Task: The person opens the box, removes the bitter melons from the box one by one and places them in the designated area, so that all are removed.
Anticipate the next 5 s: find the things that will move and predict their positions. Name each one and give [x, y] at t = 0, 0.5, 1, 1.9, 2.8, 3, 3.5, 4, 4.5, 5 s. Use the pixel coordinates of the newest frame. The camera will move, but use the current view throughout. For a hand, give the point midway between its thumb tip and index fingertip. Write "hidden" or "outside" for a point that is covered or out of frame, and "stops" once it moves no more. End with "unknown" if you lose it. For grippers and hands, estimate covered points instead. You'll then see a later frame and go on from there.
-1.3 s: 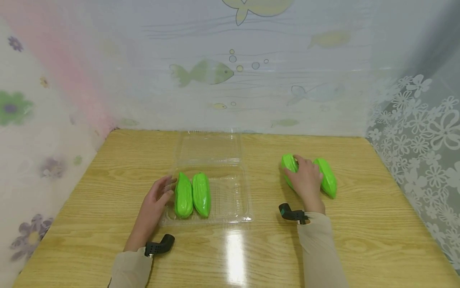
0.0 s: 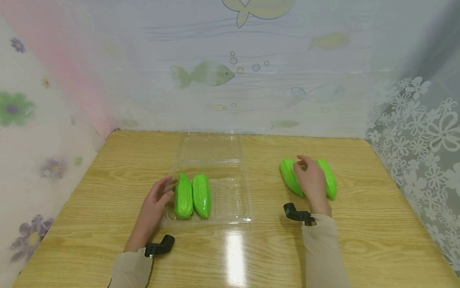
right hand: [294, 159] [287, 156] [274, 155] [245, 161] [221, 171] [217, 174] [207, 182] [202, 188] [196, 201] [200, 204]

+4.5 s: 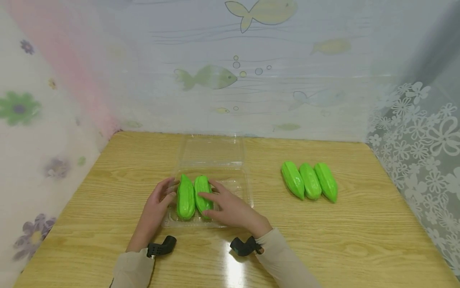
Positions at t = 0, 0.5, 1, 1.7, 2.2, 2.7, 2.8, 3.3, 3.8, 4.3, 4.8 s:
green bitter melon: [203, 197] [207, 196] [210, 197] [211, 194] [211, 192] [212, 190] [211, 190] [210, 191] [211, 190] [217, 184] [229, 178]
right hand: [198, 202] [202, 205] [208, 204] [210, 193] [210, 191] [211, 188] [211, 188] [209, 189] [210, 188] [216, 183] [226, 176]

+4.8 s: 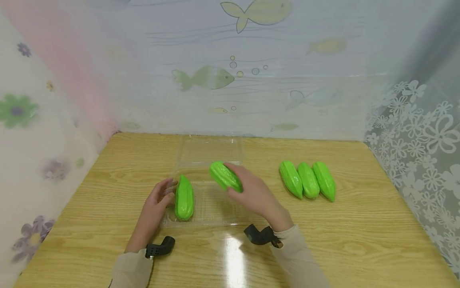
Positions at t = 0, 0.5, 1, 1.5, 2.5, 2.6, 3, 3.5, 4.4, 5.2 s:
green bitter melon: [226, 178] [237, 172] [244, 168] [251, 166] [262, 166] [264, 166] [267, 167] [271, 169] [273, 174] [273, 177]
right hand: [224, 176] [234, 170] [241, 166] [247, 163] [260, 162] [261, 162] [263, 163] [267, 164] [269, 167] [268, 171]

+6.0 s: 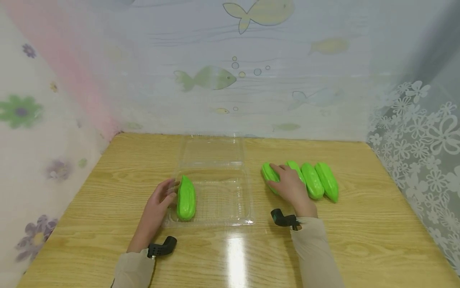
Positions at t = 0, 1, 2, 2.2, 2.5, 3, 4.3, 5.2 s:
right hand: [267, 172] [272, 171] [273, 163] [270, 162] [264, 161] [250, 165] [214, 183] [195, 195]

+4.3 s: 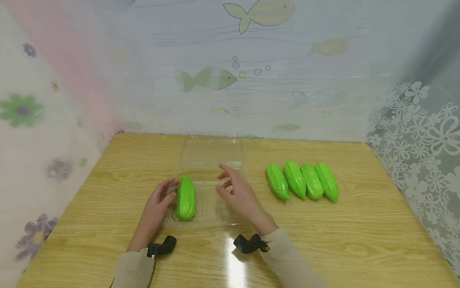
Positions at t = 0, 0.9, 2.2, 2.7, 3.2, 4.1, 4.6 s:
right hand: [215, 176] [195, 187] [179, 200] stops

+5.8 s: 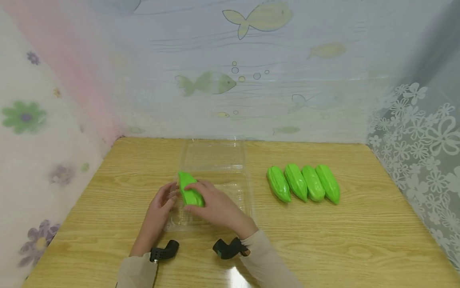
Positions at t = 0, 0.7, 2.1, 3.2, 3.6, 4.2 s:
green bitter melon: [191, 190] [206, 180] [240, 165] [257, 167] [261, 172] [267, 175]
right hand: [182, 197] [197, 185] [233, 167] [249, 165] [257, 166] [257, 172]

